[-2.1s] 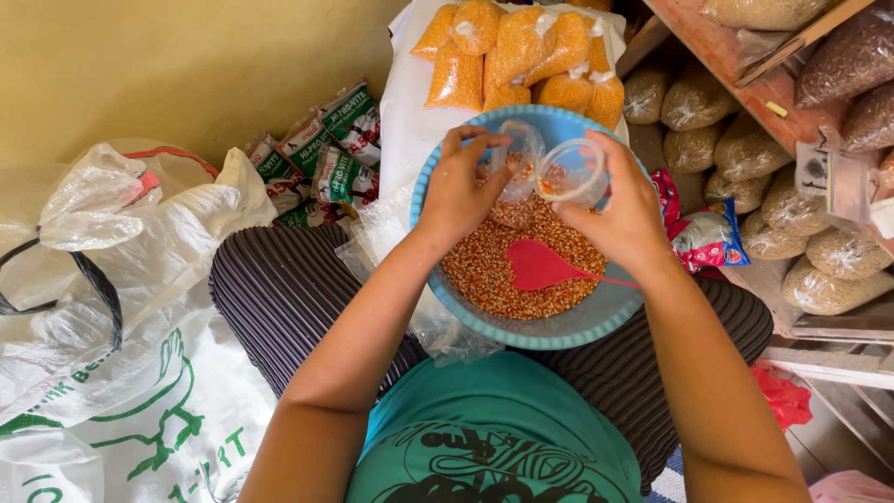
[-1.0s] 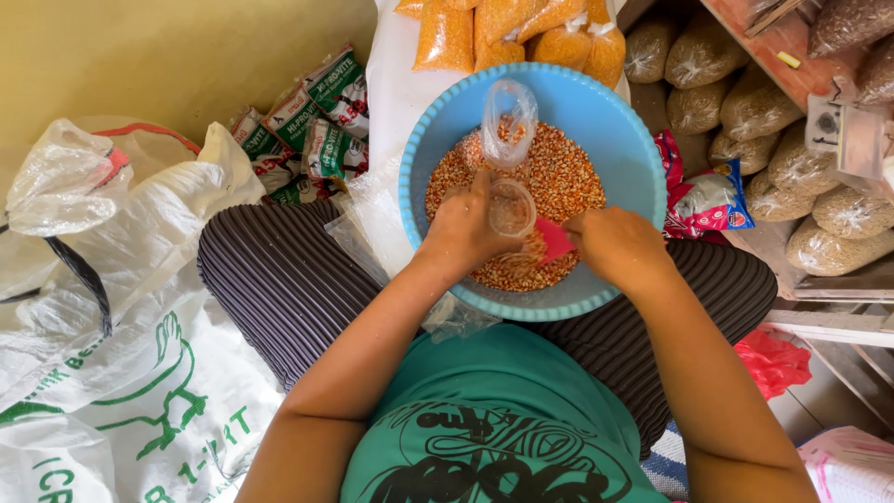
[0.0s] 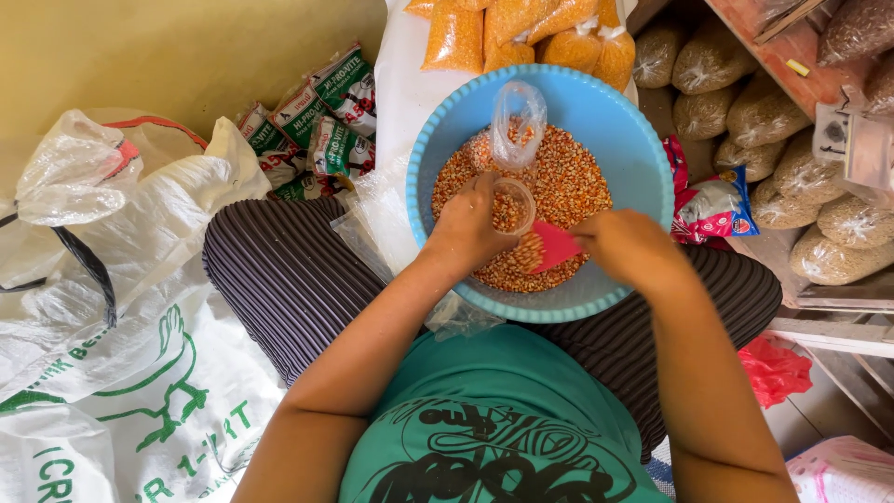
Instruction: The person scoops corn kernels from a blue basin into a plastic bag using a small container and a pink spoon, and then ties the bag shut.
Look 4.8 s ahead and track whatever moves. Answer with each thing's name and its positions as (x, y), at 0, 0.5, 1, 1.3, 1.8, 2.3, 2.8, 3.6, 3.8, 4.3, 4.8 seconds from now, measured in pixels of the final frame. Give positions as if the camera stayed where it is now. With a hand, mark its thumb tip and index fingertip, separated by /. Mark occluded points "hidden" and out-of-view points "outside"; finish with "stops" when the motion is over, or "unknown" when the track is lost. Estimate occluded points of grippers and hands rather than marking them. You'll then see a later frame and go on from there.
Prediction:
small clear plastic cup: (510, 208) (511, 208) (508, 207) (509, 212) (508, 211) (510, 209) (508, 205) (521, 218) (516, 218) (551, 216) (573, 138)
pink plastic spoon: (557, 245) (605, 196) (577, 226) (581, 195) (545, 244) (591, 206) (548, 241) (605, 189) (581, 220) (579, 236) (579, 236)
left hand: (511, 243)/(496, 181) (508, 243)/(498, 176) (513, 240)/(494, 180) (512, 241)/(497, 179) (512, 241)/(495, 179) (507, 243)/(498, 177) (509, 244)/(494, 173) (525, 255)/(509, 192) (522, 251)/(509, 189) (561, 263)/(544, 183) (513, 122)/(521, 110)
right hand: (588, 249)/(574, 237) (644, 214)/(643, 204) (613, 225)/(601, 223) (634, 207)/(611, 194) (565, 242)/(560, 243) (627, 217)/(617, 207) (579, 242)/(565, 230) (639, 227)/(631, 196) (621, 246)/(604, 221) (549, 259)/(577, 180) (550, 174)/(591, 98)

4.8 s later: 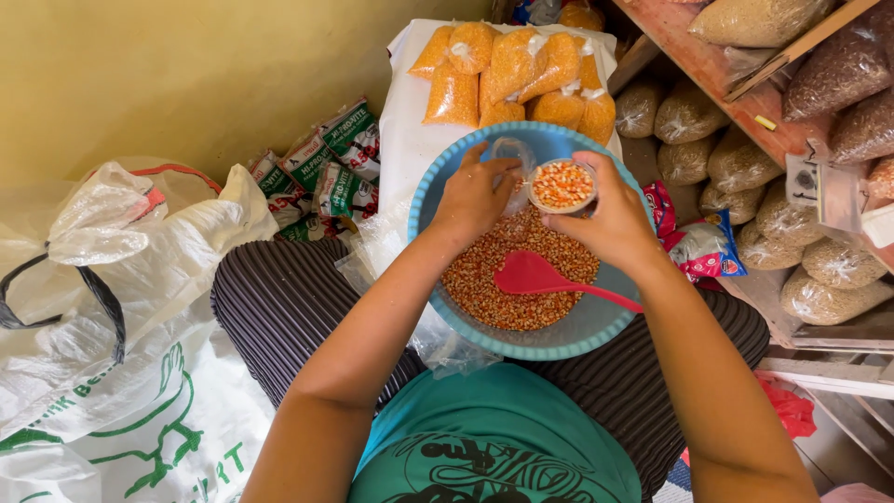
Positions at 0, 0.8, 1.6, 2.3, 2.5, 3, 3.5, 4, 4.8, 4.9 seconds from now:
small clear plastic cup: (563, 189) (509, 167) (527, 238) (522, 256) (515, 249) stops
pink plastic spoon: (545, 277) (545, 277) (545, 277) (589, 241) (561, 265) (575, 248) (533, 285) (555, 249) (581, 272) (576, 260)
clear plastic bag of corn kernels: (511, 179) (506, 209) (509, 179) stops
left hand: (508, 174)/(516, 163) (489, 184)/(501, 149) (545, 269)/(526, 212) (534, 287)/(519, 229) (520, 277)/(506, 220) (522, 274)/(504, 219) (516, 279)/(510, 223) (516, 275)/(504, 227) (508, 280)/(504, 227) (506, 280)/(504, 227)
right hand: (543, 221)/(578, 154) (533, 180)/(500, 137) (541, 284)/(564, 213) (628, 239)/(614, 243) (587, 267)/(580, 261) (629, 264)/(614, 242) (556, 286)/(543, 274) (621, 263)/(608, 241) (642, 276)/(621, 264) (641, 270)/(617, 253)

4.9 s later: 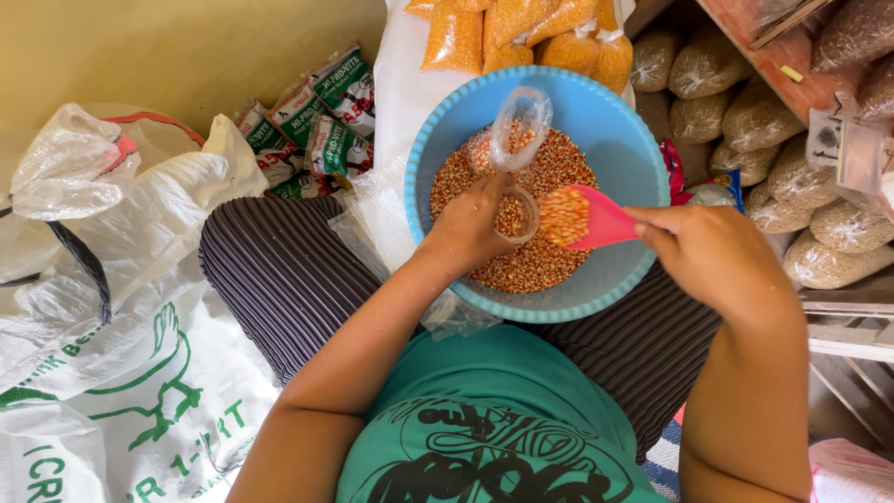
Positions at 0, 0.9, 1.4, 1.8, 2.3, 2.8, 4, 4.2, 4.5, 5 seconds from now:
small clear plastic cup: (513, 217) (514, 215) (516, 214) (517, 214) (523, 222) (526, 225) (511, 128) (497, 124) (589, 153) (595, 169)
pink plastic spoon: (601, 218) (604, 223) (529, 255) (610, 224) (575, 210) (584, 230) (552, 233) stops
clear plastic bag of corn kernels: (515, 136) (515, 136) (515, 136) (515, 136) (515, 136) (515, 136) (503, 173) (501, 176) (506, 159) (509, 159)
left hand: (508, 245)/(508, 187) (512, 243)/(511, 180) (526, 246)/(508, 178) (517, 244)/(512, 182) (519, 258)/(518, 181) (525, 260)/(525, 190) (482, 149)/(502, 110) (475, 153)/(493, 122) (475, 158)/(491, 121) (494, 140)/(514, 117)
right hand: (655, 235)/(629, 217) (653, 234)/(641, 219) (554, 256)/(540, 246) (658, 240)/(645, 220) (607, 248)/(600, 210) (626, 262)/(616, 233) (532, 158)/(504, 96) (527, 138)/(485, 99) (576, 185)/(598, 110) (520, 140)/(519, 145)

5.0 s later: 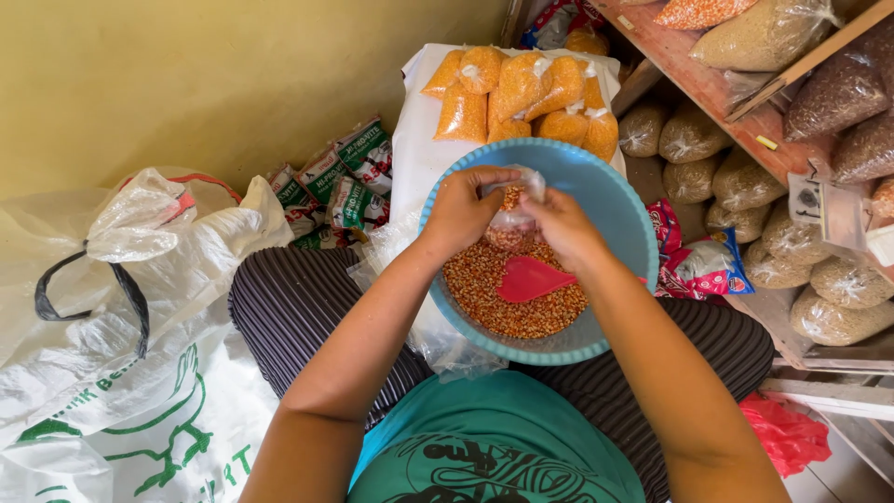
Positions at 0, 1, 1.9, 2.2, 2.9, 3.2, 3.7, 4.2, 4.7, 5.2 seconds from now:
small clear plastic cup: (582, 220) (580, 243) stops
clear plastic bag of corn kernels: (513, 211) (523, 201) (554, 265) (543, 262) (542, 291) (540, 323) (528, 313) (486, 265) (571, 379) (514, 305)
left hand: (498, 195)/(515, 176) (537, 140)/(524, 97) (574, 289)/(579, 278) (559, 282)/(565, 279) (550, 290)/(548, 323) (554, 317)/(553, 325) (501, 310)/(517, 356) (498, 288)/(510, 314) (500, 377)/(511, 363) (505, 328)/(501, 320)
right hand: (522, 195)/(521, 198) (546, 142)/(532, 140) (553, 134)/(540, 158) (555, 134)/(546, 151) (697, 203)/(677, 188) (586, 315)/(587, 310) (538, 315)/(534, 332) (529, 343)/(497, 338) (510, 369)/(516, 316) (554, 332)/(549, 362)

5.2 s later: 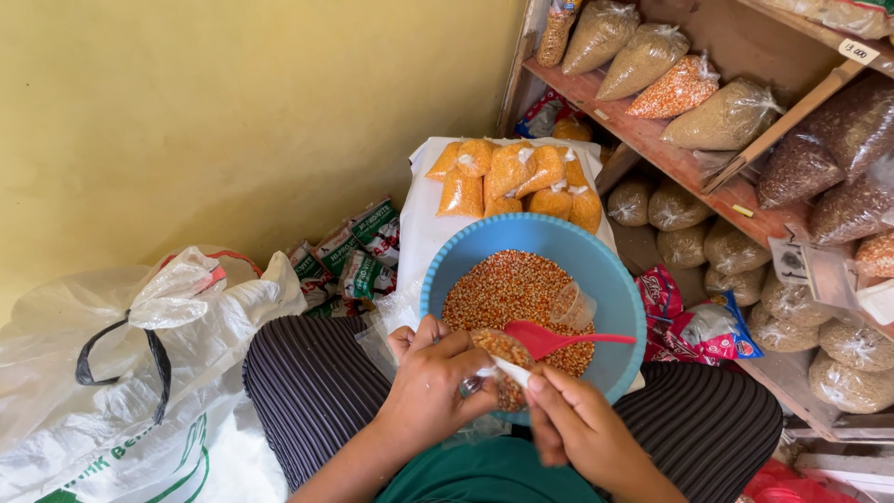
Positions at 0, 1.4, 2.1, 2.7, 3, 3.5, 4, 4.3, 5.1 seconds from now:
clear plastic bag of corn kernels: (499, 361) (472, 361) (471, 369) (468, 365) (466, 361) (463, 362) (463, 354) stops
left hand: (488, 381)/(484, 373) (470, 418)/(478, 417) (472, 437)/(478, 435) (470, 427)/(477, 426) (475, 427)/(480, 422) (467, 419)/(469, 419) (454, 405)/(452, 406) (451, 412)/(456, 406) (463, 419)/(460, 401)
right hand: (535, 385)/(532, 414) (490, 425)/(473, 419) (485, 428)/(469, 433) (482, 425)/(472, 427) (488, 407)/(475, 421) (476, 417)/(469, 414) (468, 445)/(467, 413) (462, 416)/(461, 408) (461, 402)/(470, 408)

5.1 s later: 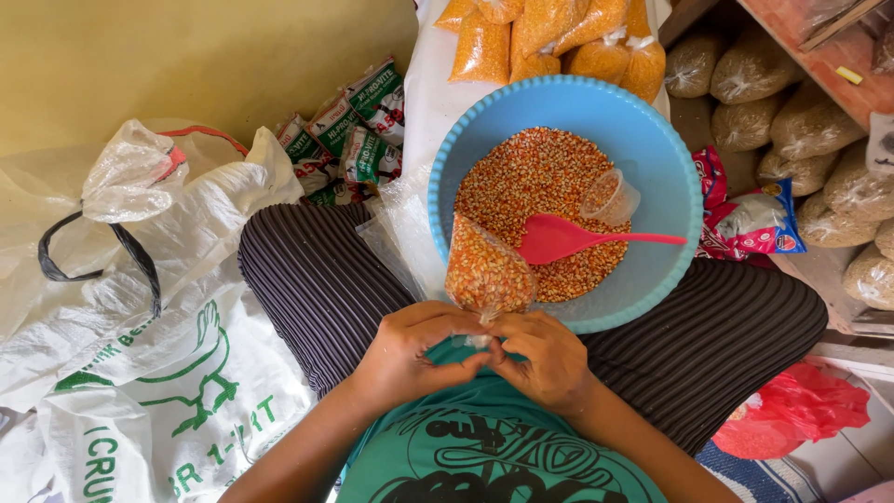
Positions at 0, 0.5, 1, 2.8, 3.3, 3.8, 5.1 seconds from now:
small clear plastic cup: (610, 198) (610, 198) (610, 198) (610, 198) (610, 198) (595, 250) (460, 197)
pink plastic spoon: (571, 239) (571, 239) (571, 239) (571, 239) (571, 239) (571, 239) (521, 189)
clear plastic bag of corn kernels: (487, 272) (490, 272) (487, 270) (741, 357) hidden hidden hidden
left hand: (487, 350)/(484, 330) (473, 327)/(483, 318) (472, 321)/(480, 317) (539, 282)/(541, 245) (517, 274)/(517, 237) (490, 245)/(493, 222) (464, 228)/(439, 163)
right hand: (484, 330)/(496, 339) (487, 329)/(519, 363) (489, 335)/(522, 363) (754, 371)/(743, 374) outside (597, 261)/(601, 254) (550, 200)/(547, 191)

